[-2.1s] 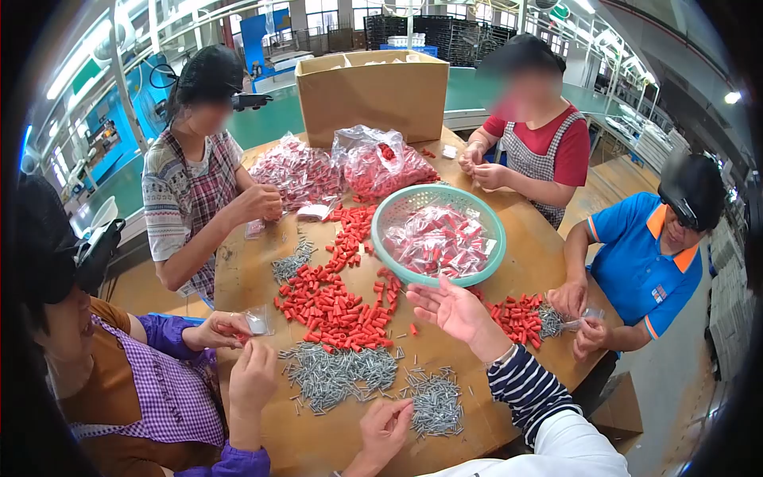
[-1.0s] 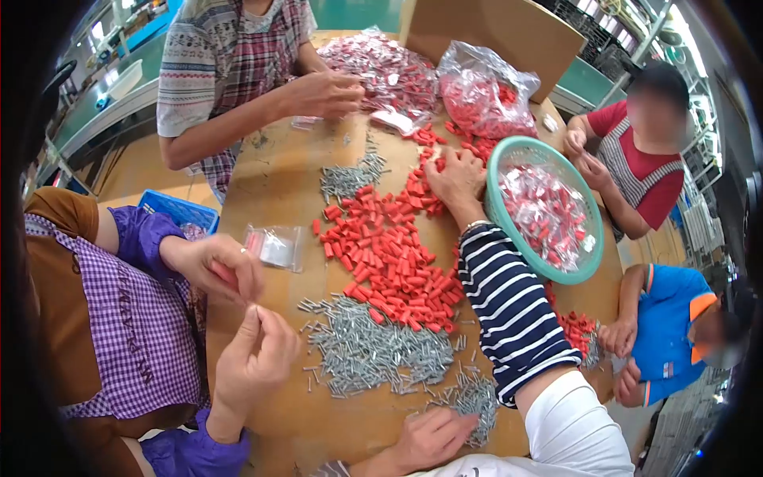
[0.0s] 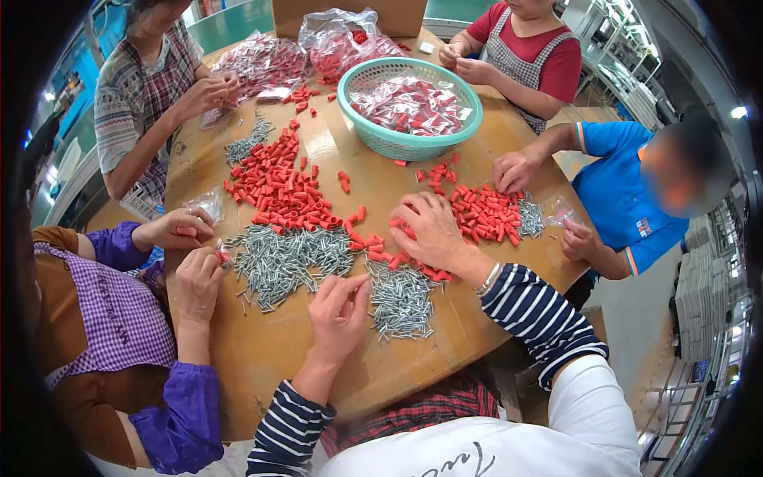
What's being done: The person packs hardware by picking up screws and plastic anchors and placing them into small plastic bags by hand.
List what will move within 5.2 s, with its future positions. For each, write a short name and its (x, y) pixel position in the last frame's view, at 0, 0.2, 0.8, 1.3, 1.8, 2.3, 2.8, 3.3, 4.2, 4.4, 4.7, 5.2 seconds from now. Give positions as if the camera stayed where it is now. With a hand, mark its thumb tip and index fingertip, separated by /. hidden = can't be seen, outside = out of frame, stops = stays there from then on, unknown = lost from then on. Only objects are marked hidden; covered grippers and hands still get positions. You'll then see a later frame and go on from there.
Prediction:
heap of red plastic anchors: (415, 250) (442, 265) (441, 255) (441, 255) (441, 255) (450, 274) (449, 257) stops
small clear plastic bag: hidden hidden hidden hidden hidden (355, 324) (375, 326) (384, 325) (400, 322) (398, 325) (398, 329) (393, 325)
left hand: (366, 285)/(365, 279) (364, 285)/(363, 277) (366, 287)/(364, 278) (365, 284)/(364, 276) (350, 283)/(354, 274) (343, 286)/(352, 277) (387, 322)/(385, 321) (398, 334)/(398, 316) (392, 327)/(386, 322) (394, 329)/(383, 329) (396, 331)/(386, 332) (387, 326)/(388, 322)
right hand: (397, 231)/(398, 218) (414, 245)/(415, 232) (337, 183)/(337, 174) (413, 190)/(414, 182) (413, 226)/(411, 214) (415, 253)/(410, 239) (390, 328)/(384, 311) (400, 320)/(399, 306) (408, 316)/(409, 304) (407, 324)/(408, 317) (406, 328)/(407, 325) (400, 326)/(402, 318)

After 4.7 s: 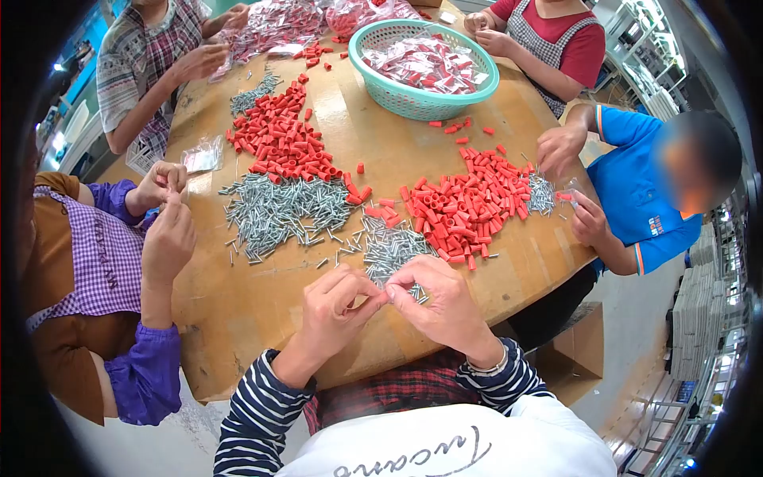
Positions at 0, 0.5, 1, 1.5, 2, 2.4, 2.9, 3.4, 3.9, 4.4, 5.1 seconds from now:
small clear plastic bag: (386, 290) (381, 285) (382, 278) (380, 285) (385, 285) (385, 279) (392, 298) (392, 314) (393, 308) (392, 301) (393, 300)
left hand: (385, 292)/(374, 291) (376, 285)/(377, 281) (377, 283)/(377, 276) (369, 282)/(370, 277) (376, 287)/(376, 282) (372, 280)/(375, 277) (398, 320)/(400, 279) (394, 325)/(395, 297) (399, 322)/(394, 296) (398, 316)/(391, 287) (399, 316)/(390, 286)
right hand: (395, 289)/(396, 285) (389, 286)/(392, 277) (389, 281)/(394, 274) (390, 284)/(388, 276) (395, 297)/(387, 280) (396, 299)/(397, 288) (409, 313)/(405, 306) (422, 303)/(422, 290) (404, 276)/(407, 268) (412, 272)/(411, 264) (419, 269)/(413, 263)

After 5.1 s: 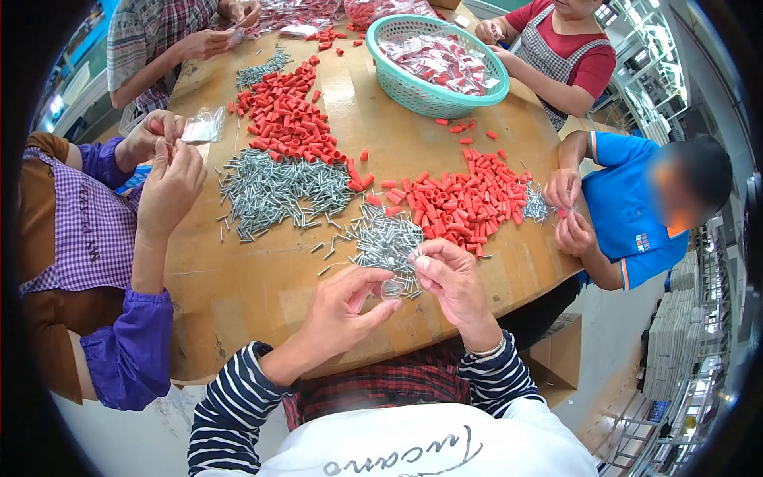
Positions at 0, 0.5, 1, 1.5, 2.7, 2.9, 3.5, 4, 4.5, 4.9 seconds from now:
small clear plastic bag: (391, 290) (391, 288) (389, 289) (393, 292) (389, 295) (388, 283) (350, 282) (390, 290) (395, 289) (387, 290)
few silver screws: (414, 256) (411, 255) (394, 281) (395, 290) (388, 297) (387, 285) (348, 288) (388, 292) (392, 292) hidden
red plastic anchor: hidden hidden hidden hidden hidden hidden (453, 240) (417, 296) (410, 283) (384, 289)
left hand: (396, 307)/(389, 276) (395, 303)/(389, 275) (396, 303)/(392, 276) (397, 303)/(393, 274) (395, 305)/(395, 277) (389, 295)/(387, 268) (332, 261)/(353, 252) (397, 303)/(394, 274) (397, 303)/(394, 274) (396, 300)/(381, 280)
right hand: (420, 260)/(414, 254) (418, 258)/(410, 256) (397, 290)/(391, 280) (410, 293)/(411, 282) (408, 295)/(406, 282) (441, 255)/(447, 237) (453, 243)/(454, 230) (415, 303)/(412, 287) (413, 296)/(406, 275) (399, 312)/(399, 279)

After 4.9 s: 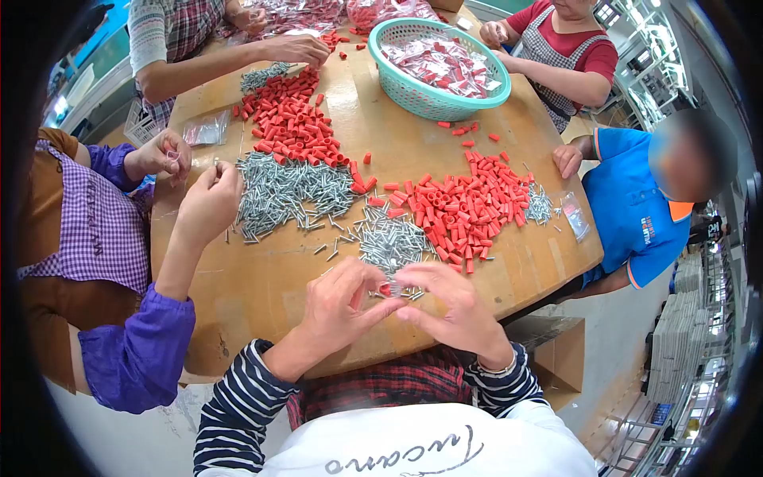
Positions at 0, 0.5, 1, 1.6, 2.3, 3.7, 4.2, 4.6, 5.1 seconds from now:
left hand: (397, 301)/(383, 281) (389, 305)/(376, 296) (372, 289)/(368, 289) (383, 294)/(380, 290) (352, 265)/(365, 249) (377, 282)/(377, 273) (387, 297)/(376, 291) (386, 297)/(379, 288) (376, 283)/(379, 278)
right hand: (400, 313)/(400, 280) (396, 306)/(396, 293) (413, 296)/(417, 290) (413, 299)/(420, 294) (416, 226)/(415, 205) (397, 273)/(399, 260) (398, 293)/(397, 284) (397, 289)/(401, 283) (394, 287)/(400, 280)

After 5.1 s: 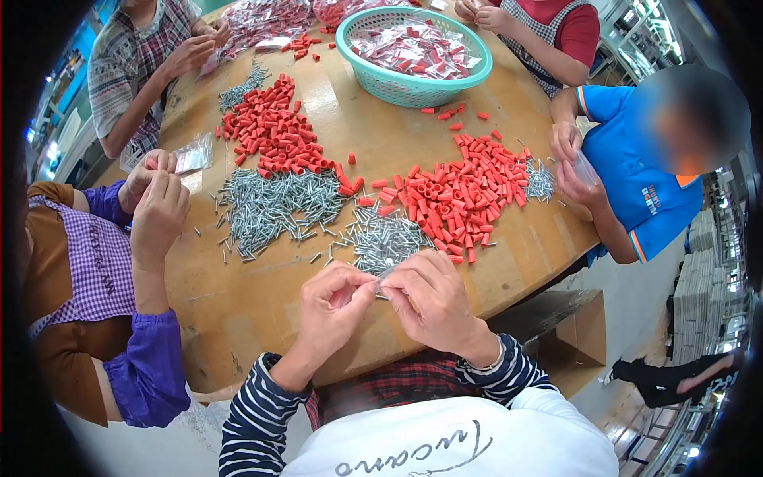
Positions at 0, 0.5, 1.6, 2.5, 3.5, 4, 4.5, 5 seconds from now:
small clear plastic bag: (379, 285) (382, 289) (375, 290) (383, 298) (391, 300) (391, 295) (390, 292) (384, 294)
few silver screws: hidden hidden hidden hidden (415, 261) (414, 257) (403, 275) (386, 292)
left hand: (371, 287)/(373, 281) (374, 291)/(374, 287) (367, 280)/(362, 278) (391, 313)/(392, 278) (396, 313)/(393, 285) (397, 309)/(393, 278) stops
right hand: (389, 290)/(392, 283) (389, 289)/(395, 283) (389, 306)/(394, 295) (381, 321)/(395, 304) (418, 269)/(420, 260) (418, 262)/(418, 253) (408, 278)/(402, 270) (397, 292)/(389, 284)

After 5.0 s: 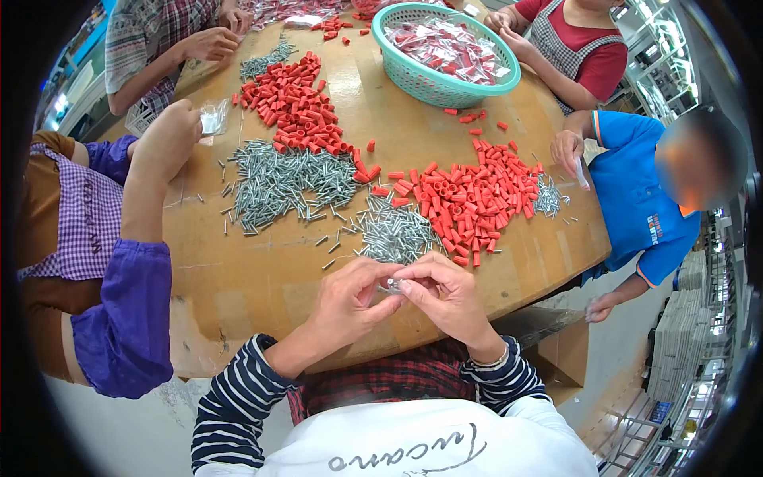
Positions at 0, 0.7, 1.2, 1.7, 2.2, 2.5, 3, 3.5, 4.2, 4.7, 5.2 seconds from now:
small clear plastic bag: (391, 286) (395, 288) (396, 289) (395, 288) (393, 291) (394, 293) (391, 286) (403, 292) (420, 287) (404, 267) (398, 277)
red plastic anchor: hidden (454, 252) (446, 245) (408, 279) (399, 289) hidden hidden hidden hidden hidden hidden
left hand: (400, 298)/(399, 267) (403, 302)/(401, 271) (403, 303)/(401, 273) (405, 301)/(400, 269) (404, 302)/(402, 275) (401, 303)/(401, 275) (398, 297)/(390, 275) (405, 286)/(398, 268) (375, 263)/(376, 246) (383, 279)/(383, 253) (387, 284)/(383, 279)
right hand: (405, 286)/(398, 277) (455, 260)/(454, 238) (450, 254)/(450, 241) (423, 300)/(415, 284) (412, 295)/(406, 280) (405, 299)/(406, 283) (390, 296)/(394, 286) (392, 309)/(393, 287) (429, 264)/(425, 261) (417, 263)/(424, 261) (405, 274)/(411, 261)

